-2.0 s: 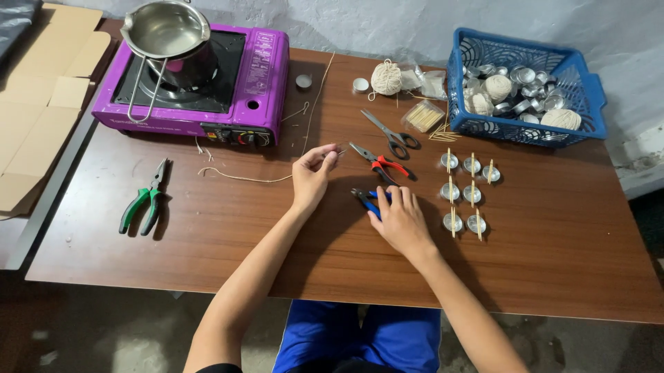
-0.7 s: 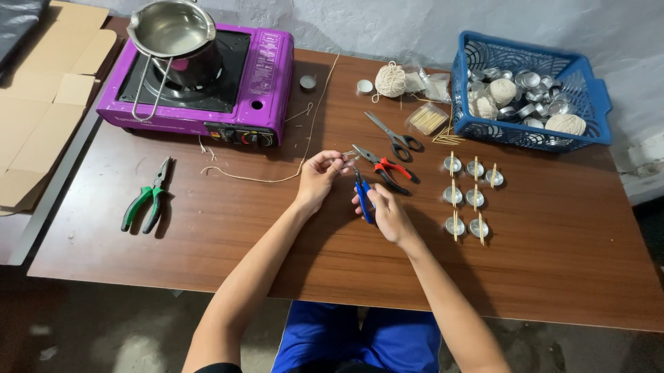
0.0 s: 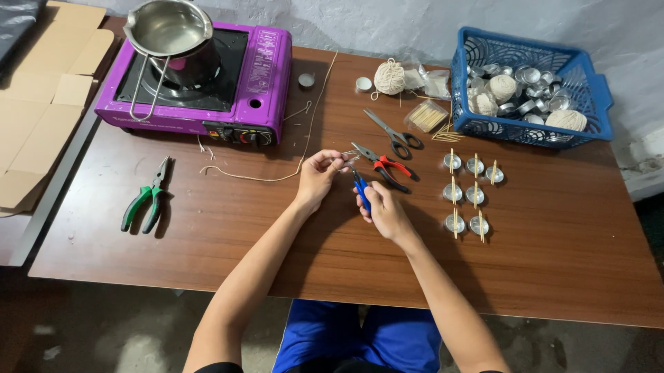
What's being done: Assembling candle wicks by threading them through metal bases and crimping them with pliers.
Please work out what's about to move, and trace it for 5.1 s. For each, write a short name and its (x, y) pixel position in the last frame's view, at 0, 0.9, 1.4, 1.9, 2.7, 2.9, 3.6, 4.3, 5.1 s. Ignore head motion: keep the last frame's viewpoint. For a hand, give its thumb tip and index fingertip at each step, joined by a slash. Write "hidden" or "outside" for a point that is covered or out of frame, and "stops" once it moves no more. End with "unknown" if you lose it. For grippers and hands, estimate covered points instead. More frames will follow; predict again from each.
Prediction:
left hand: (343, 157)/(343, 154) (344, 159)/(343, 155) (343, 158)/(343, 154) (343, 159)/(343, 155) (342, 159)/(343, 154) (343, 158)/(343, 153) (344, 160)/(345, 154) (349, 165)/(356, 157) (354, 168)/(344, 154)

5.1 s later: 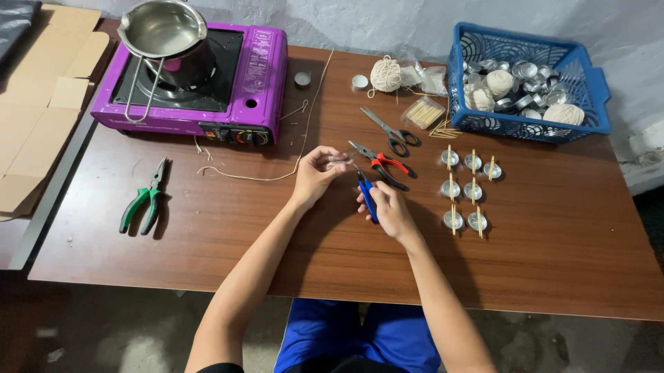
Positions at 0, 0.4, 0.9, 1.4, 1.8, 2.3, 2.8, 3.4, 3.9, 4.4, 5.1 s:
blue-handled cutters: (367, 194) (367, 193) (367, 192) (367, 189) (366, 188) (368, 186) (371, 181) (366, 188) (348, 211) stops
left hand: (350, 166)/(341, 153) (351, 169)/(340, 154) (350, 167)/(340, 153) (349, 164)/(342, 154) (349, 163)/(343, 153) (346, 159)/(343, 150) (356, 172)/(349, 165) (337, 157)/(334, 153) (354, 172)/(347, 168) (363, 178)/(357, 173) (352, 171)/(345, 166)
right hand: (371, 187)/(361, 195) (371, 187)/(360, 196) (370, 187)/(362, 198) (369, 184)/(362, 199) (370, 184)/(360, 195) (371, 185)/(362, 196) (376, 184)/(371, 191) (368, 194)/(366, 188) (350, 203)/(365, 179) (369, 186)/(368, 185) (414, 120)/(412, 122)

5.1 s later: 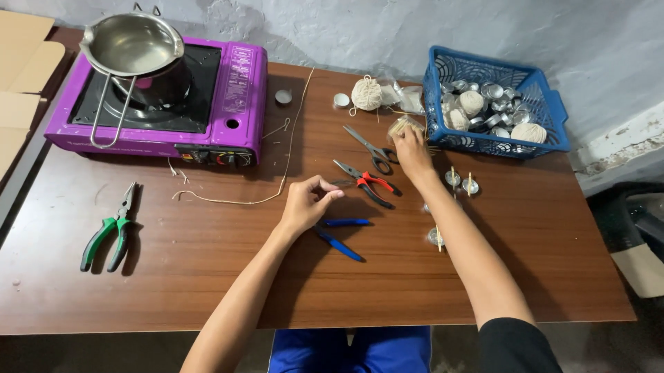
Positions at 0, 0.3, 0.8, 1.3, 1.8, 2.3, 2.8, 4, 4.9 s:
pair of wooden toothpicks: hidden hidden hidden (402, 123) (390, 150) (374, 187) (372, 207) (362, 204) (362, 204)
left hand: (342, 194)/(335, 190) (340, 193)/(334, 188) (341, 193)/(335, 188) (342, 193)/(336, 188) (342, 194)/(336, 188) (346, 195)/(340, 187) (347, 191)/(347, 184) (362, 206)/(355, 189) (365, 205)/(361, 195)
right hand: (397, 139)/(395, 141) (396, 144)/(395, 139) (399, 143)/(395, 140) (399, 140)/(399, 138) (396, 138)/(397, 139) (376, 178)/(376, 180) (370, 211)/(372, 206) (365, 208)/(362, 202) (365, 209)/(364, 200)

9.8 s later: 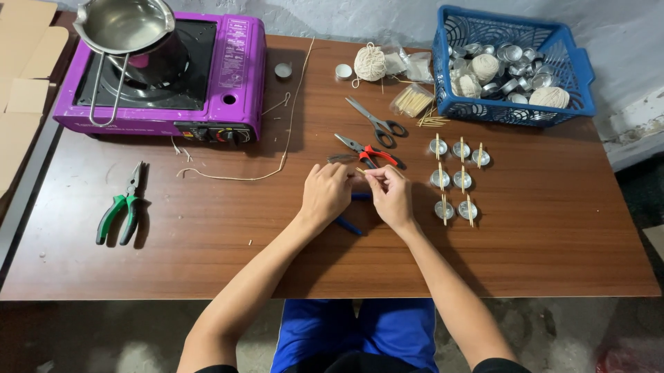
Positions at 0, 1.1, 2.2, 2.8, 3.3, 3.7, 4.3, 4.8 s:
red and black pliers: (367, 153) (367, 153) (367, 153) (367, 153) (367, 153) (367, 155) (379, 175) (366, 178)
pair of wooden toothpicks: (361, 172) (352, 187) (363, 180) (362, 174) (364, 169) (339, 157) (344, 156) (346, 156)
left hand: (355, 178)/(350, 177) (353, 183)/(353, 186) (362, 180)/(361, 174) (365, 176)/(363, 175) (365, 172)/(364, 171) (339, 161)/(343, 156) (341, 160)/(336, 143) (344, 160)/(332, 150)
right hand: (368, 176)/(366, 173) (356, 189)/(357, 189) (364, 180)/(361, 177) (369, 179)/(366, 175) (362, 181)/(367, 167) (366, 173)/(381, 162) (383, 186)/(386, 194) (371, 188)/(375, 196)

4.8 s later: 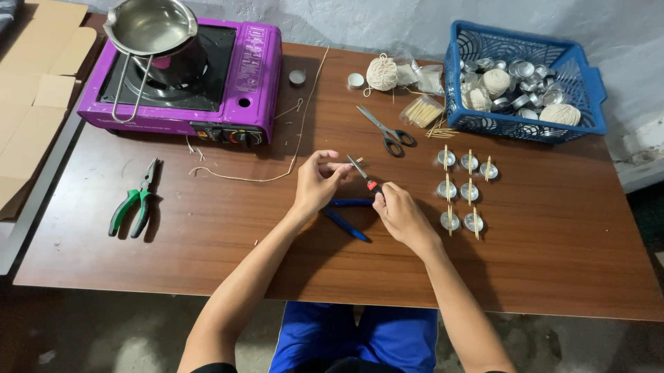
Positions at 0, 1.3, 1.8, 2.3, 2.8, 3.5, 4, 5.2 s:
red and black pliers: (373, 185) (375, 184) (377, 186) (374, 185) (390, 174) (388, 177) stops
long piece of wick string: (296, 155) (296, 155) (296, 155) (296, 155) (296, 155) (296, 155) (289, 160) (318, 163)
pair of wooden toothpicks: (355, 163) (358, 158) (360, 161) (359, 159) (355, 160) (326, 171) (319, 177) (319, 177)
left hand: (353, 166)/(342, 157) (356, 163)/(352, 151) (360, 167)/(353, 153) (359, 166)/(353, 151) (353, 163)/(350, 150) (321, 172)/(319, 167) (266, 180)/(261, 168) (256, 193)/(266, 190)
right hand: (379, 195)/(382, 203) (379, 193)/(381, 203) (380, 194)/(384, 203) (379, 195)/(383, 202) (394, 188)/(397, 189) (381, 192)/(397, 187) (399, 152)/(401, 140) (394, 161)/(394, 141)

